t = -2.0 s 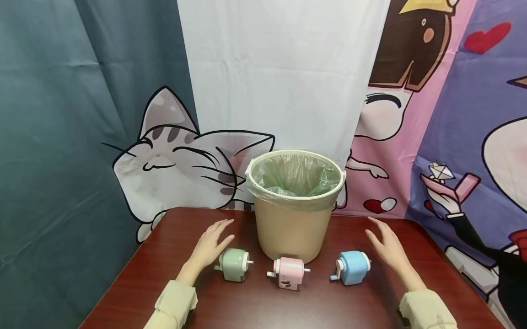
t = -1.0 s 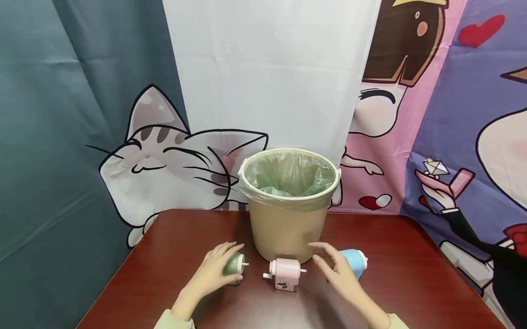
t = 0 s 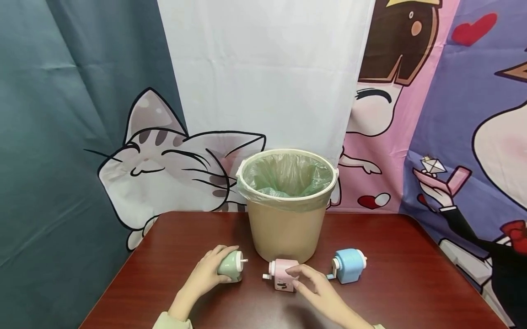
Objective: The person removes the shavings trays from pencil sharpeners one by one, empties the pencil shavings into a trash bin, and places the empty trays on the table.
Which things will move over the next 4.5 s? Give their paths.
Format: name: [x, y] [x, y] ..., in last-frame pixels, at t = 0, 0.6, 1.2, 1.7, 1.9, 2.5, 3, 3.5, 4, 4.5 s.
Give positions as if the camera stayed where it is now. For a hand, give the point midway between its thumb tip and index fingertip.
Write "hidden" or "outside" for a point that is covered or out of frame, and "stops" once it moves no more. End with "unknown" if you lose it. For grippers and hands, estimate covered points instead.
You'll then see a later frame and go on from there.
green pencil sharpener: [231, 266] [245, 280] [264, 287] [269, 290] [272, 285] [279, 278] [274, 286] [276, 292] [276, 291] [273, 285]
left hand: [233, 266] [249, 283] [270, 291] [276, 294] [277, 285] [283, 282] [278, 290] [280, 295] [280, 294] [277, 288]
right hand: [289, 280] [287, 283] [284, 287] [280, 296] [281, 293] [289, 287] [283, 296] [284, 298] [284, 297] [282, 293]

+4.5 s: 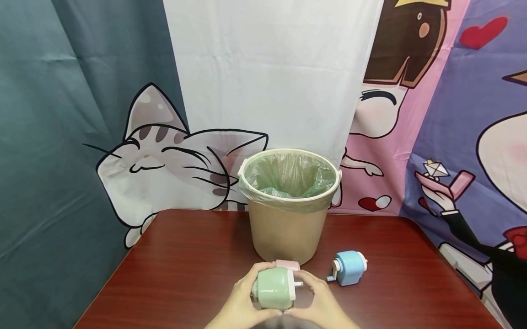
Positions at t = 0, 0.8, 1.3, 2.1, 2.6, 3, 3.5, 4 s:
green pencil sharpener: [275, 288] [274, 285] [274, 282] [271, 282] [265, 281] [261, 283] [255, 282] [246, 278]
left hand: [278, 291] [277, 289] [278, 286] [275, 285] [270, 285] [267, 287] [260, 286] [249, 281]
right hand: [283, 295] [285, 292] [285, 290] [283, 288] [285, 289] [286, 290] [288, 289] [291, 287]

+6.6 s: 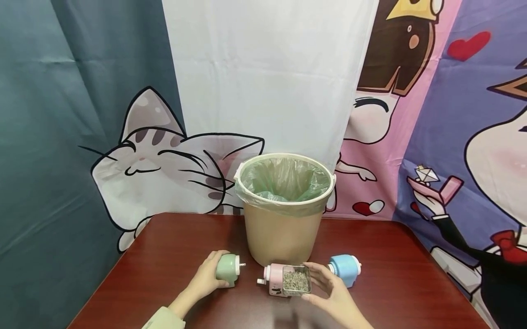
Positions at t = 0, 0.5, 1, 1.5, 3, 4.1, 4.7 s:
clear plastic shavings tray: [296, 280] [292, 275] [295, 270] [298, 268] [298, 263] [310, 205] [308, 136]
left hand: [228, 271] [228, 270] [229, 266] [227, 265] [245, 168] [242, 171] [241, 170]
right hand: [303, 281] [300, 276] [303, 271] [306, 269] [307, 262] [318, 203] [319, 131]

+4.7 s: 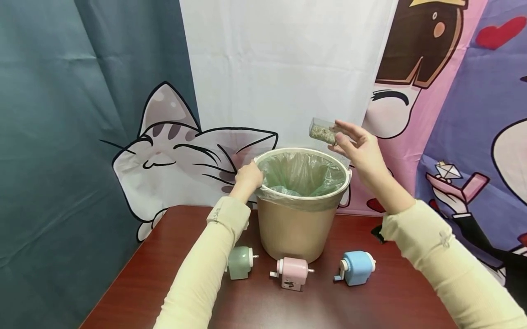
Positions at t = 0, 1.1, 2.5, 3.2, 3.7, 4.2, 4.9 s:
clear plastic shavings tray: [324, 132] [319, 117] [310, 150] [305, 164] [308, 164] [308, 162] [306, 158]
right hand: [336, 126] [324, 108] [306, 153] [309, 171] [308, 167] [310, 159] [314, 157]

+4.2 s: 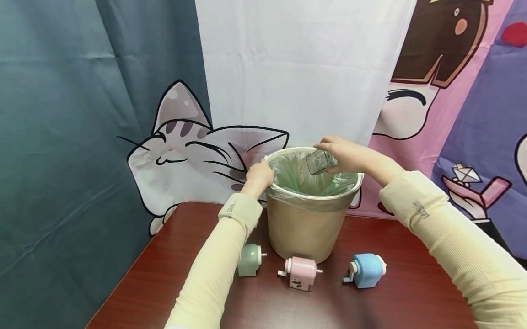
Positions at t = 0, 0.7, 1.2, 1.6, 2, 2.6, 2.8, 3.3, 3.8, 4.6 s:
clear plastic shavings tray: [319, 162] [318, 158] [323, 160] [327, 161] [324, 165] [317, 174] [312, 183] [288, 210] [258, 247] [235, 308]
left hand: [265, 163] [265, 163] [266, 163] [257, 162] [255, 176] [238, 206] [231, 215] [213, 229] [210, 237] [218, 240]
right hand: [322, 159] [326, 157] [330, 160] [335, 160] [333, 165] [325, 178] [321, 184] [297, 212] [263, 250] [238, 309]

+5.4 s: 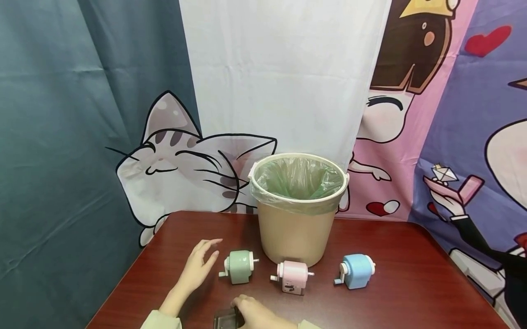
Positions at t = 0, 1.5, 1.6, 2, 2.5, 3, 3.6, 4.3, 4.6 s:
left hand: [219, 248] [268, 255] [271, 257] [289, 264] [298, 268] [300, 280] [297, 280] stops
right hand: [230, 325] [286, 267] [292, 265] [306, 262] [313, 263] [321, 261] stops

